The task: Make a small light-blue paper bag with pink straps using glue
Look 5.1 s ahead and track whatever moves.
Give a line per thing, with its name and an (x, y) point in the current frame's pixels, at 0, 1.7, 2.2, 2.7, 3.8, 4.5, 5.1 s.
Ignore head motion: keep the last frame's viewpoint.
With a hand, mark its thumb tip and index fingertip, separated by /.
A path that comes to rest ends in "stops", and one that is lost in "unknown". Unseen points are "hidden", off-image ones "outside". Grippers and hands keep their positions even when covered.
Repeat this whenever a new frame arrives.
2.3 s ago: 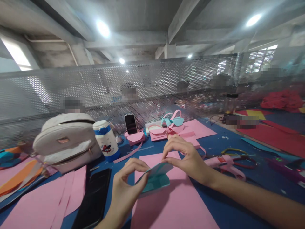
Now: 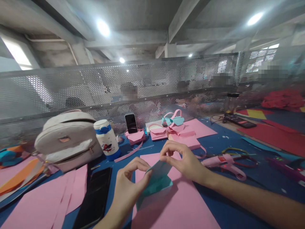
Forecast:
light-blue paper bag: (156, 180) (150, 173) (151, 171) (151, 169) (164, 180) (164, 178) (164, 177)
left hand: (152, 168)/(149, 177) (147, 162)/(143, 168) (145, 161)/(141, 166) (144, 160)/(141, 165) (151, 174)/(153, 179) (149, 172)/(150, 177) (149, 172)/(150, 177)
right hand: (160, 154)/(164, 159) (155, 182)/(160, 196) unknown

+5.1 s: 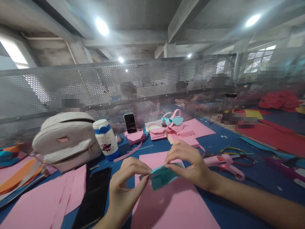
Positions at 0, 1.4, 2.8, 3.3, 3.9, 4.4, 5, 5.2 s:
light-blue paper bag: (164, 176) (164, 182) (163, 178) (162, 181) (163, 180) (168, 189) (166, 193) (166, 199)
left hand: (149, 172)/(150, 176) (152, 175)/(154, 180) (156, 181)/(158, 192) (153, 176)/(152, 181) (156, 176)/(158, 179) (159, 174)/(158, 178) (163, 180)/(163, 186) (164, 182)/(164, 188)
right hand: (165, 164)/(165, 167) (163, 172)/(164, 173) (163, 179)/(163, 183) (163, 169)/(164, 170) (162, 175)/(163, 175) (162, 179)/(160, 172) (166, 191)/(162, 186) (167, 193)/(163, 189)

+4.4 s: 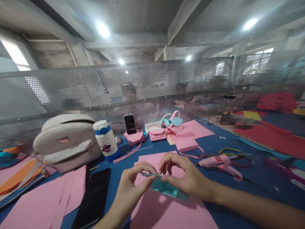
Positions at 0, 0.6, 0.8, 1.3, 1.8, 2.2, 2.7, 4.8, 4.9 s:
light-blue paper bag: (166, 188) (164, 192) (164, 197) (163, 201) (163, 201) (163, 200) (160, 202) (167, 178) (161, 198)
left hand: (157, 173)/(157, 178) (161, 179)/(162, 185) (163, 181)/(163, 188) (163, 182)/(163, 188) (163, 183)/(161, 185) (163, 182)/(163, 187) (158, 178)/(159, 184) (154, 175)/(159, 181) (151, 173)/(156, 178)
right hand: (160, 178)/(159, 172) (164, 189)/(160, 185) (165, 192)/(161, 188) (165, 192)/(162, 190) (166, 190)/(162, 194) (166, 189)/(163, 193) (165, 182)/(165, 181) (133, 206)/(124, 212) (146, 180)/(141, 177)

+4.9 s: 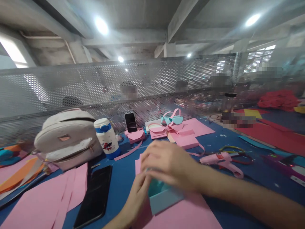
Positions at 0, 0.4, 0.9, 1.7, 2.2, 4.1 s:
light-blue paper bag: (163, 195) (159, 182) (159, 184) (157, 182) (155, 181) (147, 167)
left hand: (152, 170)/(157, 175) (156, 170)/(154, 179) (155, 170)/(149, 183) (153, 171)/(147, 183) (151, 171)/(147, 184) (146, 167)/(151, 161)
right hand: (148, 176)/(143, 174) (160, 158)/(160, 160) (153, 156)/(150, 158) (148, 160)/(149, 161) (147, 164)/(148, 162) unknown

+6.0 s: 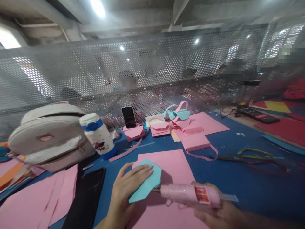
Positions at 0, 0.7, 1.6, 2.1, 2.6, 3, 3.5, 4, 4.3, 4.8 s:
pink hot glue gun: (193, 195) (191, 190) (192, 190) (192, 191) (193, 189) (193, 188) (194, 187) (195, 186) (194, 185) (194, 192)
left hand: (146, 187)/(153, 173) (141, 182)/(151, 172) (142, 182)/(152, 172) (142, 183)/(151, 173) (143, 183)/(151, 172) (143, 184)/(151, 171) (142, 182)/(150, 172) stops
right hand: (193, 211)/(187, 205) (189, 208)/(181, 198) (191, 208)/(181, 200) (189, 208)/(181, 197) (189, 206)/(179, 196) (189, 205)/(179, 199) (190, 205)/(180, 196) (190, 201)/(186, 206) (189, 203)/(185, 206) (192, 210)/(184, 193)

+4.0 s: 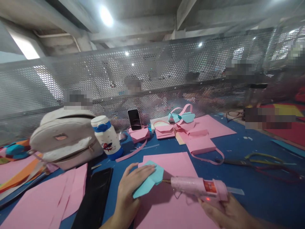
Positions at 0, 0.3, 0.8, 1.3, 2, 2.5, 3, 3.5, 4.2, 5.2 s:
pink hot glue gun: (201, 188) (201, 187) (200, 194) (201, 189) (201, 184) (201, 191) (200, 191) (200, 190) (201, 189) (201, 186)
left hand: (145, 181)/(155, 171) (147, 180)/(156, 171) (147, 181)/(157, 171) (150, 183)/(158, 172) (147, 181)/(157, 172) (148, 182)/(157, 172) (150, 185)/(158, 173) stops
right hand: (197, 201)/(192, 207) (195, 203)/(192, 207) (198, 211)/(190, 194) (198, 203)/(196, 209) (199, 197)/(194, 197) (198, 207)/(188, 197) (198, 206)/(188, 195) (198, 205)/(191, 198) (199, 204)/(193, 204) (201, 199)/(193, 199)

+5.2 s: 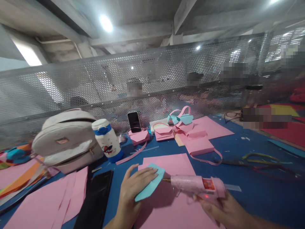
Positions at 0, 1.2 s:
pink hot glue gun: (199, 186) (198, 195)
right hand: (198, 198)/(192, 199) (200, 210)/(191, 201)

